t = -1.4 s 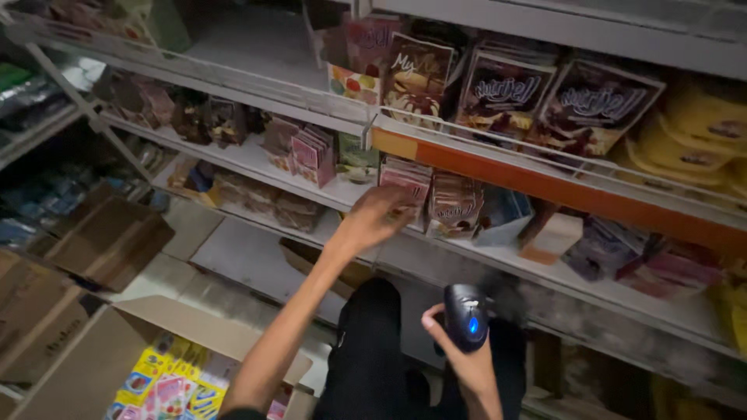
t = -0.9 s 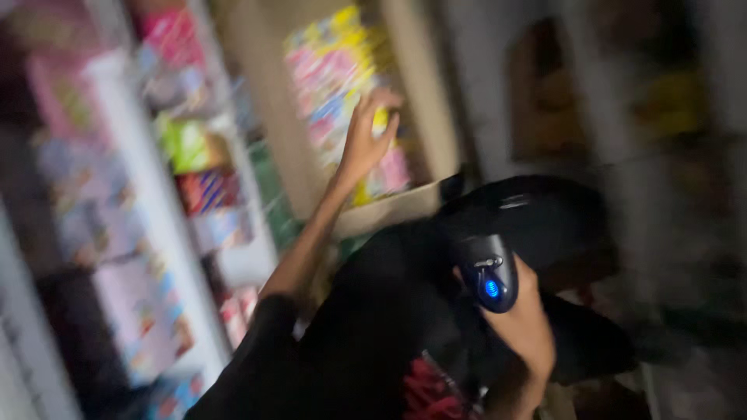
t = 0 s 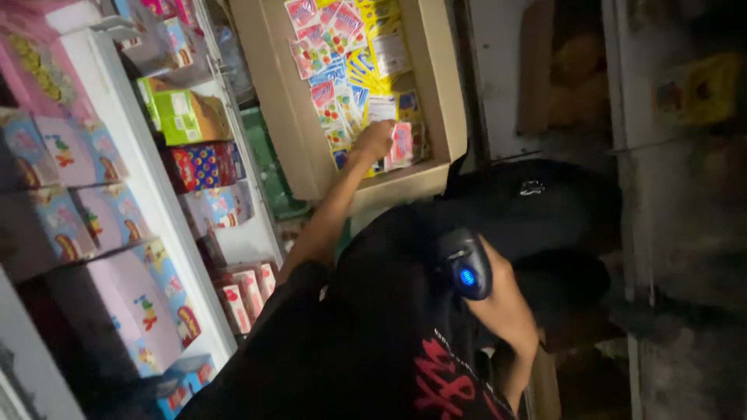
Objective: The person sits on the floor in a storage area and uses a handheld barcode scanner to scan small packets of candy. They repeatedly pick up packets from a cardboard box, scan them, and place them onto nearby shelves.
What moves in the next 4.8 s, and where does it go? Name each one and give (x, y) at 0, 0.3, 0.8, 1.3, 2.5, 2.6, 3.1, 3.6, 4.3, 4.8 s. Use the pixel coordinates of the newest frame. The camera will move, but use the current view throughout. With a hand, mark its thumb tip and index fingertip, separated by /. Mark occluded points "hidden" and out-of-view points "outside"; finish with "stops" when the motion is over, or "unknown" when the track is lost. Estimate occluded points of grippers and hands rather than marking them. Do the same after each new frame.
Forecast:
black barcode scanner: (465, 264) (499, 267) (448, 274) (504, 248) (548, 270) (546, 270) (556, 290) (572, 419) outside outside
pink and white candy packet: hidden hidden hidden hidden hidden hidden (506, 211) (572, 385) outside outside
left hand: (388, 138)/(400, 124) (387, 138)/(390, 124) (362, 118)/(337, 93) (340, 58)/(334, 31) (342, 66)/(345, 61) (346, 67)/(349, 65) (475, 181)/(503, 173) (573, 338)/(595, 343) (550, 388)/(592, 390) outside
right hand: (460, 275)/(456, 232) (481, 276)/(484, 251) (438, 286)/(439, 249) (468, 249)/(477, 240) (511, 250)/(519, 249) (510, 250)/(518, 250) (532, 263)/(546, 261) (559, 374)/(561, 383) outside outside

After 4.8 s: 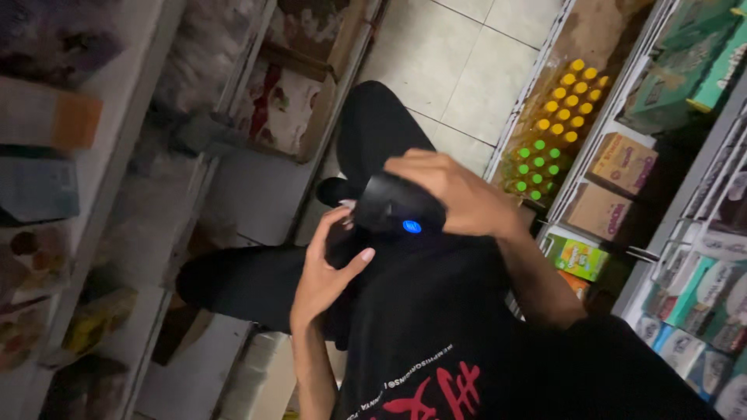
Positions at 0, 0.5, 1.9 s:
black barcode scanner: (399, 209) (408, 227) (397, 239)
pink and white candy packet: (382, 261) (379, 252) (343, 243)
left hand: (375, 252)/(357, 208) (396, 249)/(380, 204) (343, 251)/(313, 211)
right hand: (401, 221)/(389, 184) (405, 236)/(395, 207) (377, 262)/(379, 248)

